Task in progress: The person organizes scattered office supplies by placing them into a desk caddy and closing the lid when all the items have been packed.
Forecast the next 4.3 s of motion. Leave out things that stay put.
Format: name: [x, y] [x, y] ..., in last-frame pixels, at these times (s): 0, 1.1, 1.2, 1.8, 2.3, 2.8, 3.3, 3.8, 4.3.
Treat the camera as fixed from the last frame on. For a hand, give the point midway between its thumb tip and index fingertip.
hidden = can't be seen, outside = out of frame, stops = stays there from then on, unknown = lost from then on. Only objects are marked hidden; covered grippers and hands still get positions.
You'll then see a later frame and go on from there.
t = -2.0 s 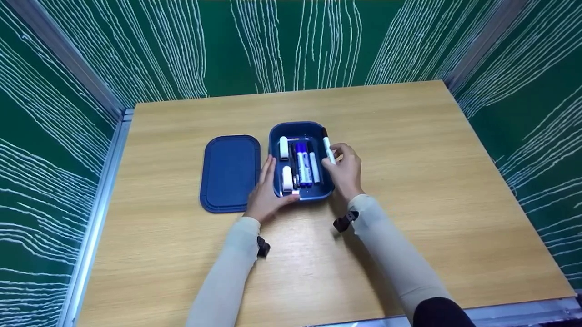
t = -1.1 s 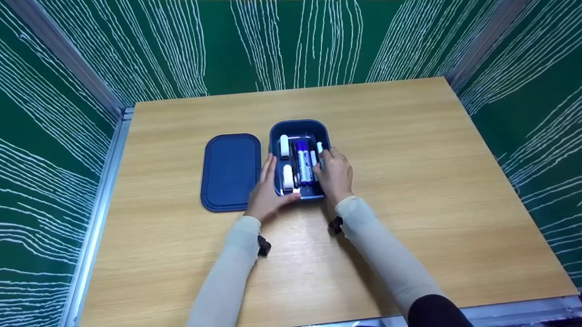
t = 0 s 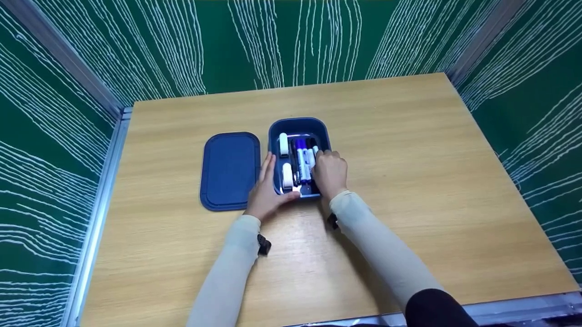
white marker with black cap: [316, 152] [316, 154] [315, 154] [320, 153] [318, 155] [320, 154] [314, 153] [307, 153] [300, 152]
right hand: [330, 160] [332, 163] [331, 163] [329, 159] [330, 159] [329, 159] [311, 149] [265, 126] [264, 129]

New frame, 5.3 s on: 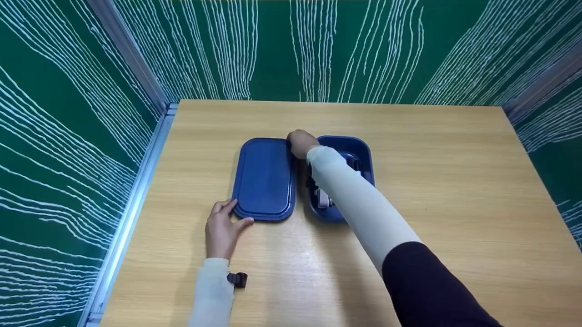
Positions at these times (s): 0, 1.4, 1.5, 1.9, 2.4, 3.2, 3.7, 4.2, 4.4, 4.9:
blue plastic lid: [265, 179] [277, 171] [276, 170] [274, 170] [294, 179] [291, 175] [282, 166] [277, 167] [277, 168] [291, 171]
left hand: [258, 206] [280, 204] [288, 204] [307, 204] [326, 220] [304, 216] [282, 207] [267, 205] [262, 203] [274, 199]
right hand: [303, 142] [323, 136] [323, 136] [319, 134] [307, 135] [316, 131] [307, 126] [303, 120] [304, 119] [317, 122]

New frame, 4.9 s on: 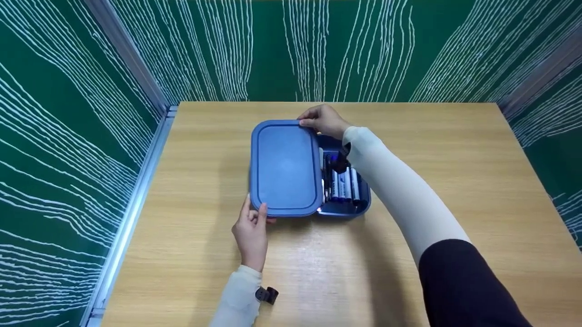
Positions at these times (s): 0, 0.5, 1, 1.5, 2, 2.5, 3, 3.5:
blue plastic lid: [286, 168] [312, 170] [336, 174] stops
left hand: [269, 196] [296, 192] [318, 194] [323, 194] [323, 194] [322, 194] [315, 191] [334, 162]
right hand: [311, 120] [338, 125] [360, 131] [361, 132] [361, 132] [360, 134] [366, 132] [366, 157]

